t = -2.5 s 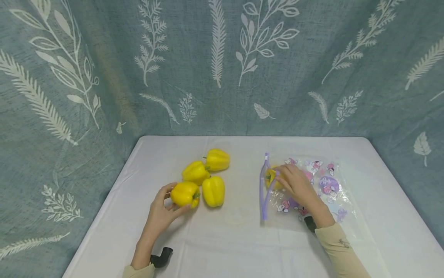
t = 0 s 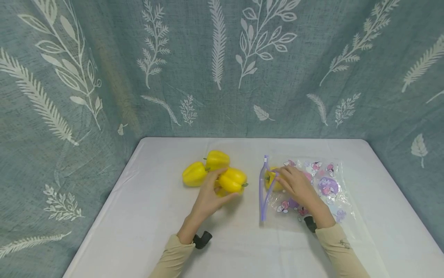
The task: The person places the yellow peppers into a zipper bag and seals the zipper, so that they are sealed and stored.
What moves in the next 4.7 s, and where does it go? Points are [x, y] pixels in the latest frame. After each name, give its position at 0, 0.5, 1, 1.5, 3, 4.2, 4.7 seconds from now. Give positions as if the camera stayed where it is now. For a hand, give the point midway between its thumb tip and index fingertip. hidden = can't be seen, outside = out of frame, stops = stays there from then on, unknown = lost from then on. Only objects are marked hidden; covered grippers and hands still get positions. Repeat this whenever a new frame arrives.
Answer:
yellow bell pepper: [232, 181] [241, 181] [249, 185] [256, 189] [262, 194] [272, 199] [277, 200]
left hand: [224, 180] [232, 180] [239, 184] [246, 188] [249, 190] [255, 196] [257, 197]

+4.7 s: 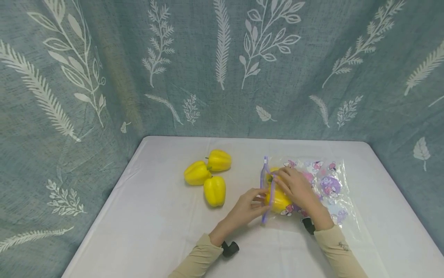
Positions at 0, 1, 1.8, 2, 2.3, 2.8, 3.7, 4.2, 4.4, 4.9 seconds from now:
left hand: [259, 197] [267, 199] [264, 199] [261, 198] [256, 197] [242, 192] [215, 186] [205, 185] stops

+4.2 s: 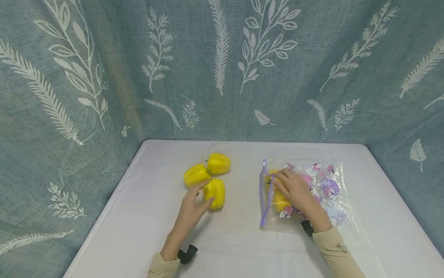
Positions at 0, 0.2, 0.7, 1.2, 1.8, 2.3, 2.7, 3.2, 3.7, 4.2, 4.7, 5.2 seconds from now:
yellow bell pepper: [214, 194] [214, 194] [215, 195] [215, 192] [215, 190] [219, 190] [225, 191] [233, 192] [240, 193] [248, 192] [253, 191] [256, 189]
left hand: [204, 188] [203, 188] [204, 189] [207, 189] [209, 189] [212, 190] [219, 190] [225, 192] [232, 193] [240, 193] [245, 190] [249, 188]

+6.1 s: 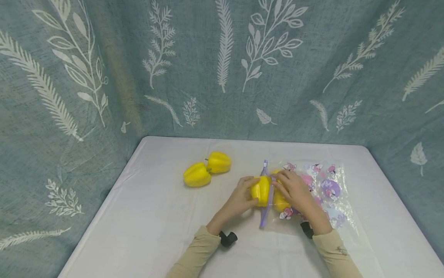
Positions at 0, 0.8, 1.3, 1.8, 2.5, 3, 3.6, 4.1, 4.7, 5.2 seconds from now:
yellow bell pepper: [282, 202] [282, 202] [286, 203] [290, 202] [292, 203] [299, 202] [307, 202] [311, 201] [315, 199] [315, 201]
yellow bell pepper: [261, 192] [265, 192] [268, 192] [271, 194] [272, 194] [276, 196] [280, 197] [282, 198] [284, 199] [282, 202]
yellow bell pepper: [279, 178] [279, 178] [282, 178] hidden hidden [293, 180] [295, 179] stops
left hand: [249, 188] [251, 189] [254, 190] [255, 189] [253, 190] [256, 190] [259, 192] [261, 194] stops

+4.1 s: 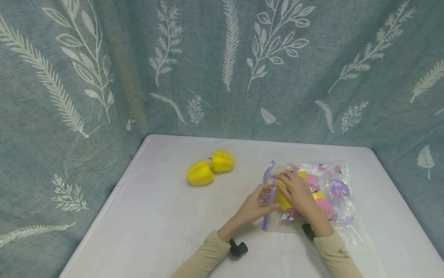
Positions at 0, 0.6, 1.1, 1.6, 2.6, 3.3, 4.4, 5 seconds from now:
left hand: [265, 194] [268, 196] [267, 195] [261, 192] [234, 172] [212, 164] [198, 168] [198, 170]

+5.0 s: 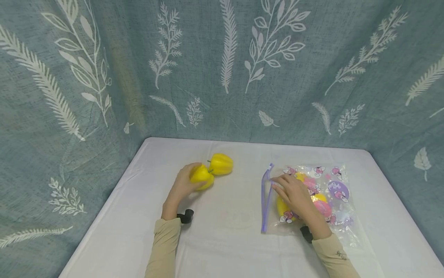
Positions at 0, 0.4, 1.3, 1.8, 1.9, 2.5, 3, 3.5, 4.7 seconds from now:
yellow bell pepper: [202, 178] [203, 180] [208, 185] [215, 186] [217, 187] [226, 187] [232, 189] [240, 191] [255, 198]
left hand: [196, 172] [197, 172] [202, 176] [208, 177] [210, 178] [219, 178] [225, 179] [232, 182] [246, 186]

